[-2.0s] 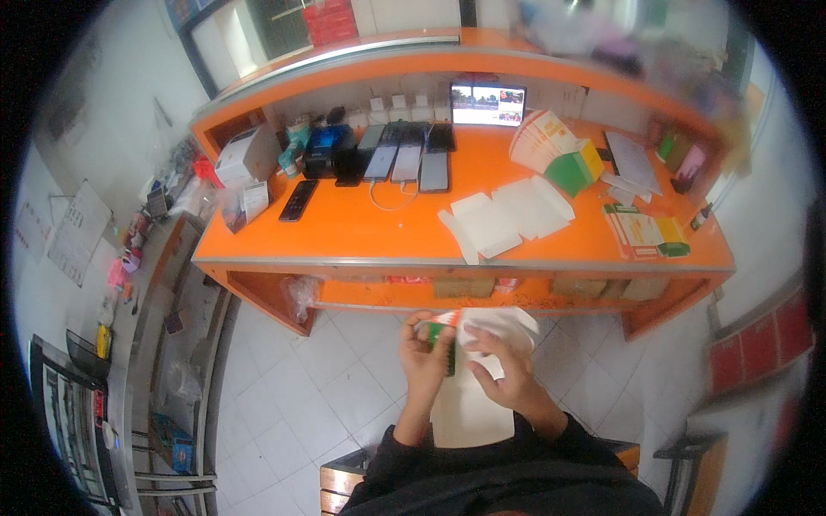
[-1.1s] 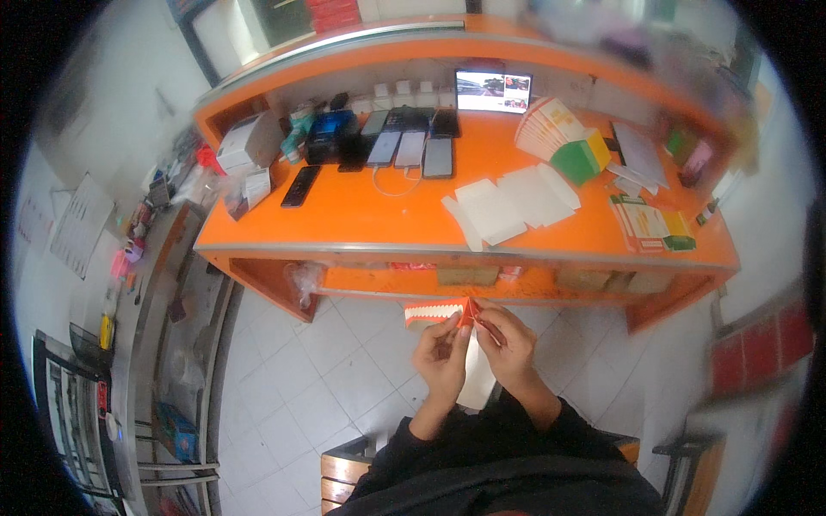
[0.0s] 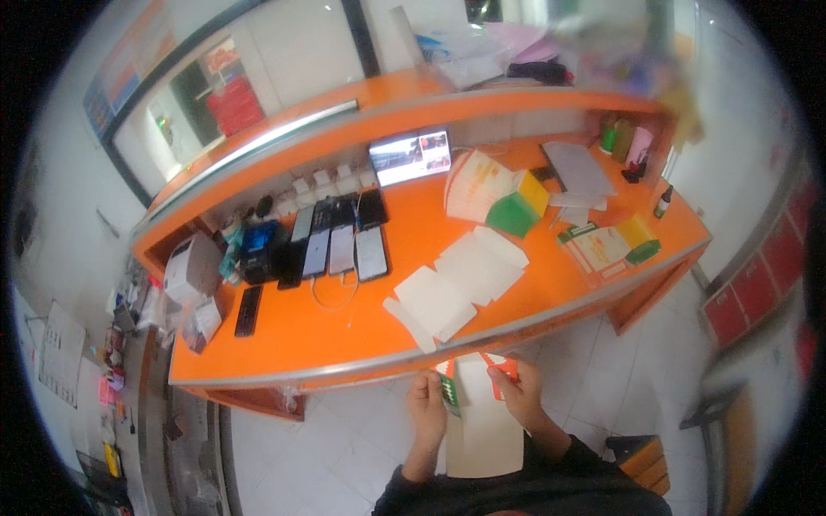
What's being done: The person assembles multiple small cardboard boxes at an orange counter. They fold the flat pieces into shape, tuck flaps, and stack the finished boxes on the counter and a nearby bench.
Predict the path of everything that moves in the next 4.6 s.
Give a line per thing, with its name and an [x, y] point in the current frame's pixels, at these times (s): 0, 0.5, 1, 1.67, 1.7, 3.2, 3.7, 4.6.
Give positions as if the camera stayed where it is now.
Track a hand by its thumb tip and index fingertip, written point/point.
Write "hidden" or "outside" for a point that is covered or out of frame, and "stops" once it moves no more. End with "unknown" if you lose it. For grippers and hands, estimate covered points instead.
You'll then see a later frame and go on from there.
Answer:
printed cardboard food box: [483, 413] [508, 232] [524, 151] [489, 186] [489, 181] [501, 182] stops
printed cardboard food box: [457, 285] [457, 285] [457, 285] [457, 285] [457, 285] [460, 324] [490, 327] [447, 310]
left hand: [435, 374]/[443, 375] [456, 230]/[463, 226] [478, 147]/[482, 146] [458, 201]/[448, 188] [459, 198]/[448, 183] [518, 328]/[509, 301] [480, 293]/[485, 288] [426, 278]/[374, 267]
right hand: [490, 374]/[492, 365] [521, 335]/[525, 274] [523, 211]/[516, 185] [487, 223]/[491, 206] [486, 222]/[490, 206] [535, 297]/[543, 286] [507, 293]/[515, 270] [451, 287]/[441, 275]

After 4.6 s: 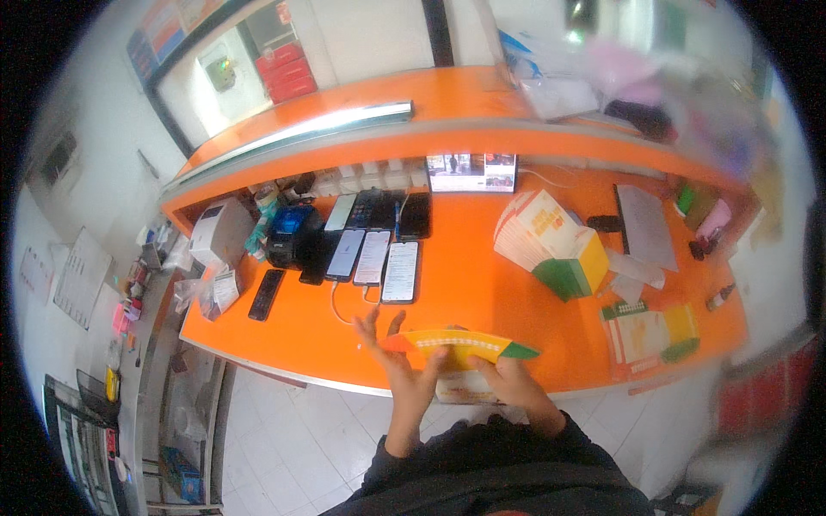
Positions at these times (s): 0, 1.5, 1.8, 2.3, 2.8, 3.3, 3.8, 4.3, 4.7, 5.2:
printed cardboard food box: [462, 359] [501, 335] [495, 349] [538, 344] [533, 341] [532, 333] [534, 327] [522, 344] [525, 340] [461, 376]
left hand: [442, 346]/[391, 317] [502, 393]/[490, 365] [492, 411]/[497, 384] [490, 385]/[490, 368] [492, 381]/[491, 371] [491, 365]/[486, 355] [513, 391]/[505, 363] [462, 367]/[464, 358] [469, 374]/[468, 367] [433, 374]/[422, 347]
right hand: [466, 362]/[461, 342] [518, 378]/[519, 362] [516, 424]/[521, 413] [500, 395]/[519, 376] [500, 385]/[525, 360] [496, 369]/[518, 354] [505, 365]/[520, 355] [480, 371]/[488, 363] [484, 374]/[492, 365] [461, 438]/[453, 428]

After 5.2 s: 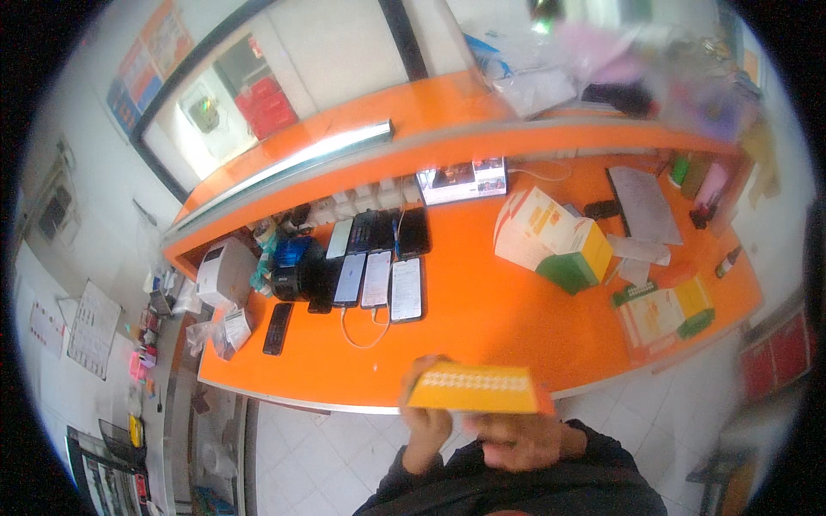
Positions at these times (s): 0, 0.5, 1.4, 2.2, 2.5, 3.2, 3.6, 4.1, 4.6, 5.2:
printed cardboard food box: [475, 390] [486, 407] [446, 365] [430, 363] [443, 353] [519, 295] [585, 335] [561, 386] [559, 375] [459, 376]
left hand: [448, 389]/[434, 364] [441, 415]/[433, 396] [468, 379]/[455, 372] [453, 390]/[450, 389] [451, 389]/[439, 384] [440, 372]/[413, 354] [498, 388]/[486, 367] [488, 374]/[483, 363] [493, 390]/[488, 367] [458, 367]/[446, 348]
right hand: [484, 448]/[474, 440] [491, 433]/[528, 386] [484, 385]/[488, 362] [475, 391]/[479, 384] [465, 405]/[463, 384] [516, 351]/[534, 324] [526, 365]/[541, 343] [494, 385]/[508, 357] [485, 392]/[497, 370] [489, 374]/[516, 332]

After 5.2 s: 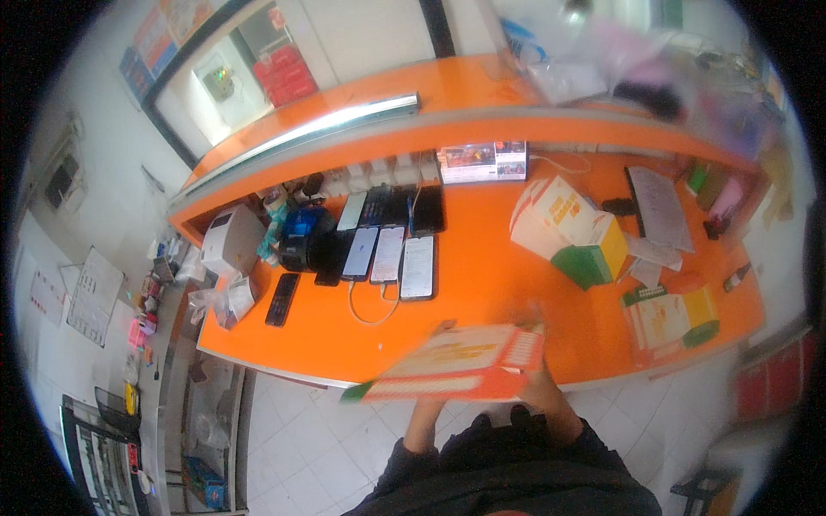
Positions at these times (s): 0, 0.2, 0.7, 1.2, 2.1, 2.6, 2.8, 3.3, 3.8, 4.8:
printed cardboard food box: [465, 361] [467, 351] [409, 358] [421, 395] [405, 359] [455, 359] [474, 361] [482, 346] [487, 362] [502, 361]
left hand: [464, 352]/[453, 332] [465, 371]/[447, 351] [432, 352]/[424, 343] [454, 374]/[446, 365] [471, 365]/[466, 353] [480, 377]/[482, 366] [439, 368]/[424, 350] [460, 340]/[435, 307] [472, 328]/[448, 294] [478, 344]/[474, 334]
right hand: [496, 361]/[526, 320] [506, 337]/[527, 305] [475, 364]/[474, 343] [482, 360]/[487, 349] [482, 369]/[485, 357] [511, 329]/[494, 325] [502, 334]/[501, 320] [502, 332]/[533, 291] [499, 338]/[511, 298] [489, 338]/[492, 326]

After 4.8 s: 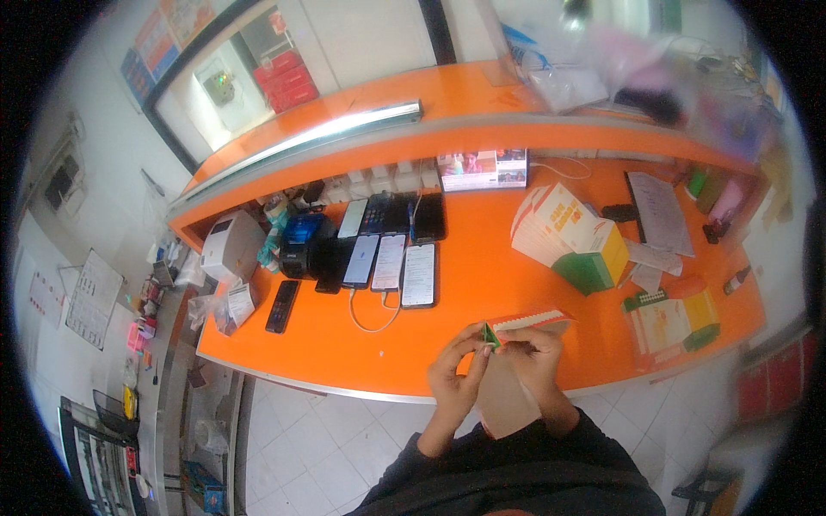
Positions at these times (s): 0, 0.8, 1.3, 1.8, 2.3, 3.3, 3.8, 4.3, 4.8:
printed cardboard food box: [507, 368] [478, 377] [493, 389] [466, 362] [449, 364] [507, 385] [545, 320] [544, 227] [546, 239]
left hand: [484, 350]/[480, 341] [454, 339]/[429, 327] [481, 347]/[455, 315] [471, 358]/[464, 357] [458, 367]/[448, 367] [459, 341]/[455, 335] [513, 278]/[529, 266] [521, 202]/[516, 188] [531, 238]/[517, 220]
right hand: [496, 345]/[498, 333] [489, 383]/[487, 352] [487, 360]/[479, 327] [486, 354]/[491, 346] [469, 380]/[465, 362] [507, 385]/[512, 348] [551, 373]/[555, 338] [554, 257]/[561, 232] [545, 246]/[546, 238]

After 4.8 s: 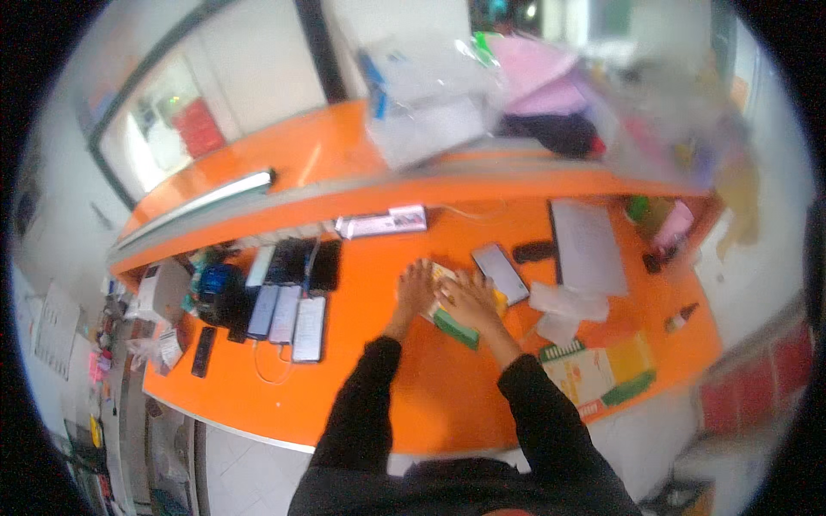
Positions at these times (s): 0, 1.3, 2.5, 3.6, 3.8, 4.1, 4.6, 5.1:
bunch of flat printed box blanks: [599, 375] [584, 373] [562, 467] outside [392, 512] [402, 515] outside [471, 503]
left hand: [438, 283]/[426, 263] [529, 394]/[520, 369] [490, 439]/[505, 419] outside [331, 507]/[355, 507] outside/[371, 507] outside/[336, 509] outside/[385, 504]
right hand: [438, 299]/[444, 289] [633, 358]/[645, 348] [561, 410]/[543, 412] [361, 464]/[369, 468] [355, 460]/[365, 466] [355, 455]/[367, 461] [376, 454]/[386, 465] [515, 408]/[506, 415]

